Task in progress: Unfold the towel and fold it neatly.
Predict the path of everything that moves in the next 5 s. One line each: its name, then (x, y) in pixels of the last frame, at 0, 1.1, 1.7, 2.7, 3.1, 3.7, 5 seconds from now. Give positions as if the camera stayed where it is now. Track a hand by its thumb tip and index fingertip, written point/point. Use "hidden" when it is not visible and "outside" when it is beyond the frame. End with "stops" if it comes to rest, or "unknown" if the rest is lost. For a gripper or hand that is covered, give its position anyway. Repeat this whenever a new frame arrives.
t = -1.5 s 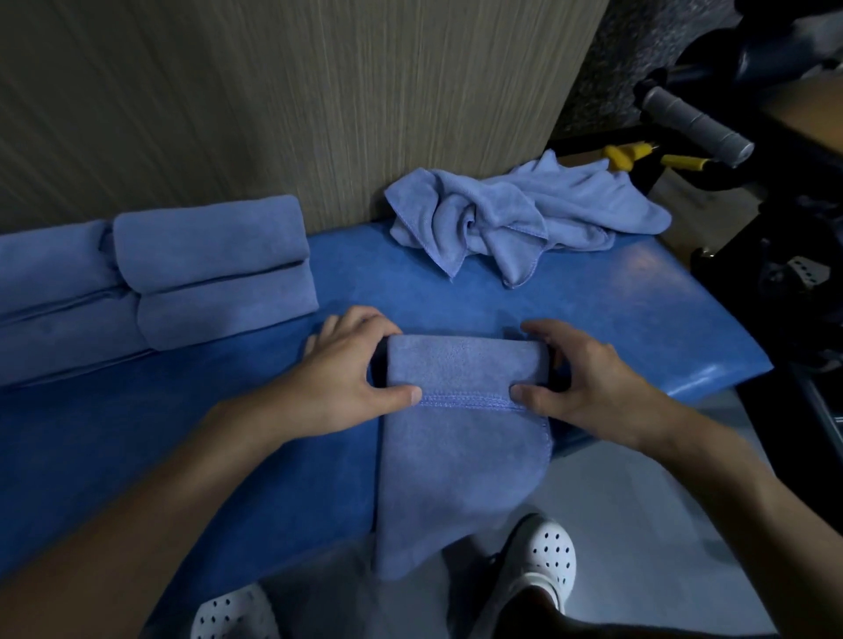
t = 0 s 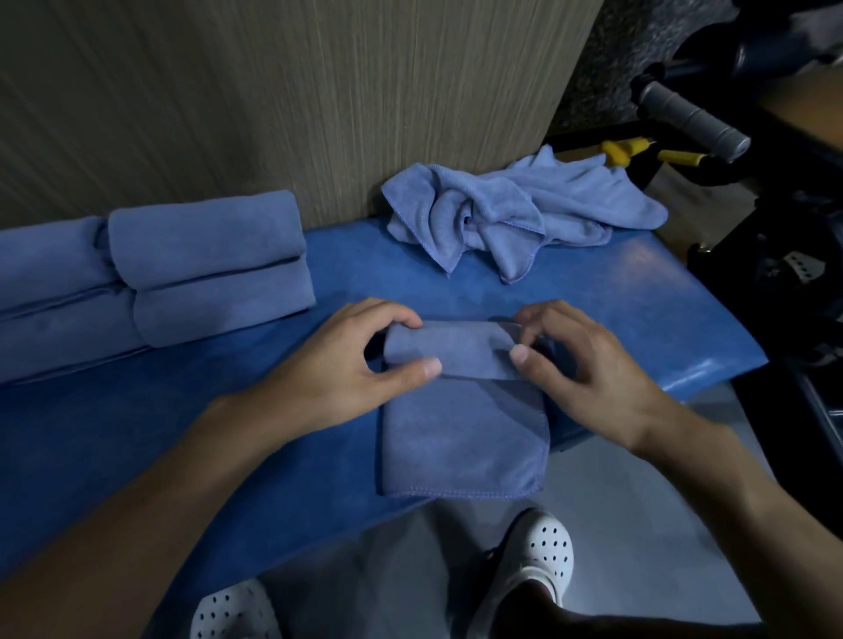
blue microfiber towel: (464, 395) (458, 345) (464, 371) (54, 425) (29, 413) stops
blue microfiber towel: (474, 217) (474, 217) (474, 217) (474, 217) (474, 217) (474, 217) (497, 378)
left hand: (434, 364)/(425, 329) (391, 355)/(410, 325) (442, 404)/(451, 335) outside/(16, 443) outside (202, 311)/(216, 297) (431, 316)/(431, 324)
right hand: (512, 347)/(523, 352) (501, 368)/(515, 325) (489, 401)/(506, 333) (84, 444)/(129, 375) (56, 428)/(114, 368) (320, 296)/(332, 284) (594, 343)/(619, 386)

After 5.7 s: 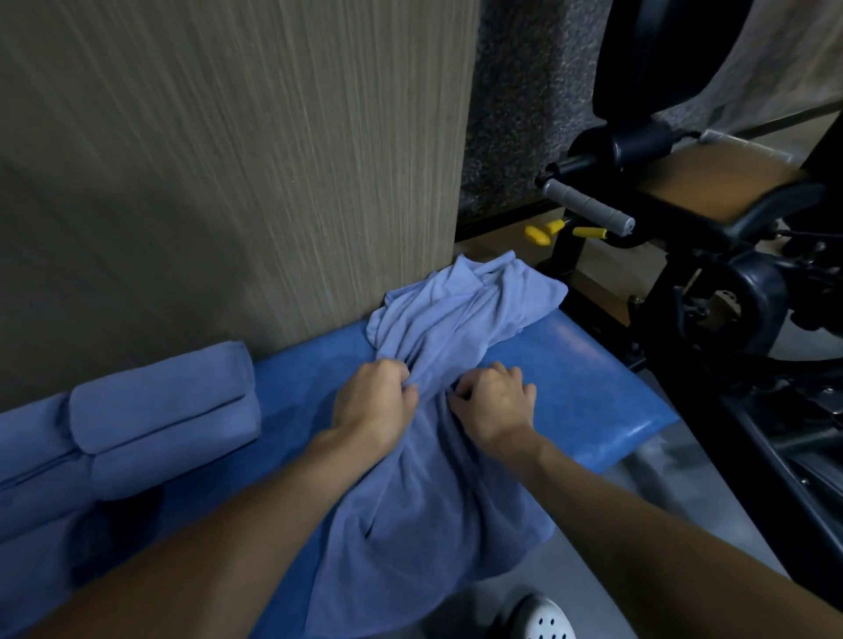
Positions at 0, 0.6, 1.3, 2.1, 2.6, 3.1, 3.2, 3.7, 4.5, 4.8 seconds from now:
blue microfiber towel: (428, 468) (426, 436) (347, 492) (283, 494) (364, 434) (359, 448) (366, 452) (399, 471) (422, 361) (433, 396)
left hand: (411, 380)/(397, 396) (278, 296)/(275, 345) (135, 278)/(68, 311) outside outside outside outside outside (73, 177)/(67, 153) (127, 392)/(190, 396)
right hand: (455, 388)/(460, 397) (564, 364)/(566, 348) (588, 381)/(568, 365) (572, 351)/(548, 368) (698, 257)/(702, 228) (754, 207)/(729, 208) (750, 215)/(742, 206) (814, 230)/(783, 174) (756, 172)/(754, 184) (662, 359)/(674, 372)

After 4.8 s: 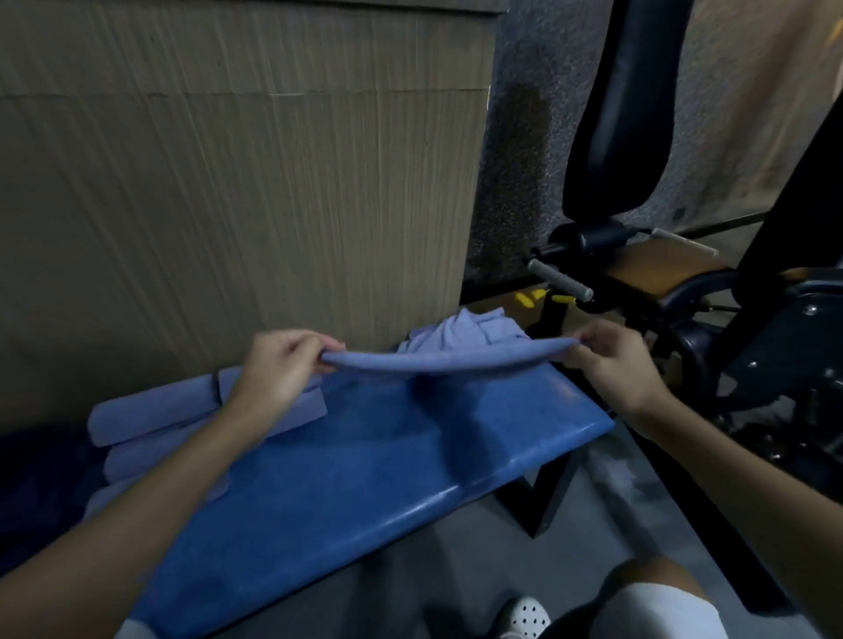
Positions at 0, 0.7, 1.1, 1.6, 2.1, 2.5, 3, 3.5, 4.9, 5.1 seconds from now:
blue microfiber towel: (450, 360) (423, 456) (423, 459) (429, 459) (431, 454) (430, 455) (429, 466) (427, 463) (507, 415) (523, 428)
left hand: (314, 343)/(343, 347) (390, 438)/(395, 436) (379, 403)/(377, 392) (383, 403)/(379, 397) (390, 396)/(388, 393) (373, 390)/(371, 402) (374, 406)/(370, 414) (374, 399)/(377, 401) (346, 308)/(349, 288) (357, 289)/(365, 266)
right hand: (563, 348)/(566, 351) (501, 442)/(486, 430) (489, 395)/(493, 390) (507, 399)/(499, 399) (507, 384)/(500, 373) (503, 376)/(502, 381) (500, 404)/(502, 403) (499, 404)/(499, 404) (690, 285)/(696, 294) (722, 268)/(725, 283)

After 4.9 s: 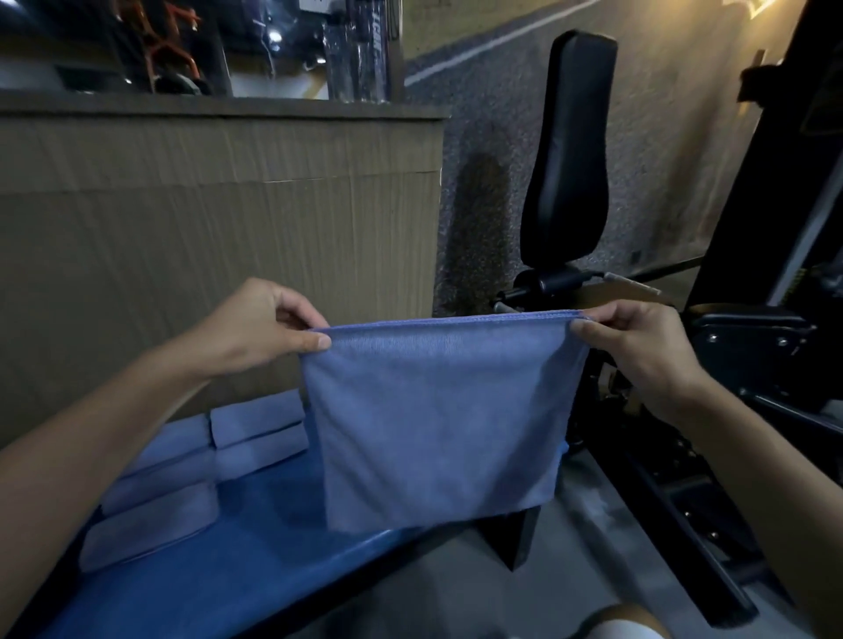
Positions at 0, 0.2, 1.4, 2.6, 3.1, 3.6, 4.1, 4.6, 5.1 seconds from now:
blue microfiber towel: (443, 422) (454, 430) (440, 408) (415, 443) (414, 473) (417, 475) (417, 472) (417, 471) (408, 457)
left hand: (323, 347)/(325, 331) (331, 331)/(337, 315) (326, 332)/(320, 323) (332, 461)/(332, 460) (342, 455)/(341, 458) (354, 441)/(350, 449) (355, 434)/(348, 448) (353, 430)/(345, 430) (385, 463)/(384, 433)
right hand: (572, 322)/(575, 327) (590, 309)/(591, 319) (587, 317)/(581, 318) (526, 448)/(519, 451) (511, 446)/(506, 453) (496, 440)/(496, 446) (494, 433)/(496, 440) (494, 424)/(502, 429) (420, 449)/(422, 432)

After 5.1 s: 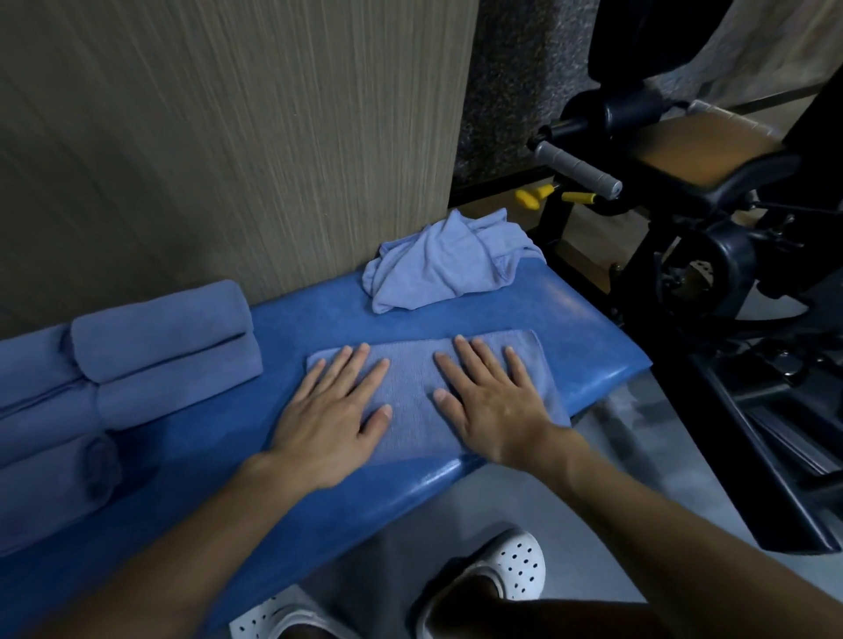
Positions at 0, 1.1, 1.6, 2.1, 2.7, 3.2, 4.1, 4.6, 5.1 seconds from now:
blue microfiber towel: (421, 398) (421, 398) (392, 411) (379, 444) (404, 442) (416, 442) (416, 426) (418, 447) (415, 447)
left hand: (384, 404)/(381, 349) (375, 400)/(375, 344) (329, 425)/(335, 399) (341, 447)/(361, 417) (375, 399)/(362, 383) (368, 354)/(348, 364) (372, 354)/(381, 336) (359, 390)/(352, 388) (364, 396)/(350, 396)
right hand: (443, 388)/(440, 346) (492, 359)/(503, 329) (423, 406)/(440, 387) (409, 425)/(422, 405) (421, 412)/(422, 365) (441, 353)/(460, 344) (443, 347)/(445, 334) (471, 390)/(464, 385) (453, 380)/(463, 391)

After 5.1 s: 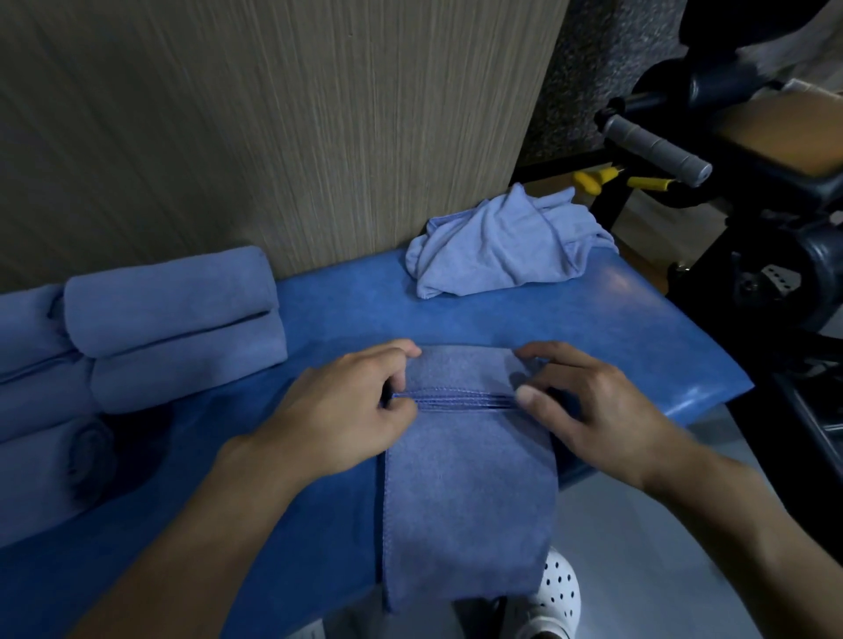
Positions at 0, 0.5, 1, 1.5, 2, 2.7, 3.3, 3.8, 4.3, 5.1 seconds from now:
blue microfiber towel: (468, 470) (469, 469) (470, 460) (475, 445) (475, 449) (467, 388) (472, 402) (331, 408) (203, 426) (166, 432)
left hand: (404, 399)/(388, 397) (425, 396)/(404, 354) (434, 392)/(421, 344) (438, 437)/(420, 382) (439, 424)/(422, 383) (402, 411)/(415, 380) (450, 424)/(454, 367) (170, 429)/(186, 410) (16, 505)/(36, 466) (227, 400)/(237, 375)
right hand: (520, 389)/(526, 403) (509, 400)/(518, 325) (504, 393)/(517, 365) (510, 425)/(527, 378) (512, 416)/(514, 355) (523, 410)/(519, 371) (501, 431)/(511, 362) (375, 426)/(398, 350) (257, 431)/(288, 346) (339, 377)/(353, 334)

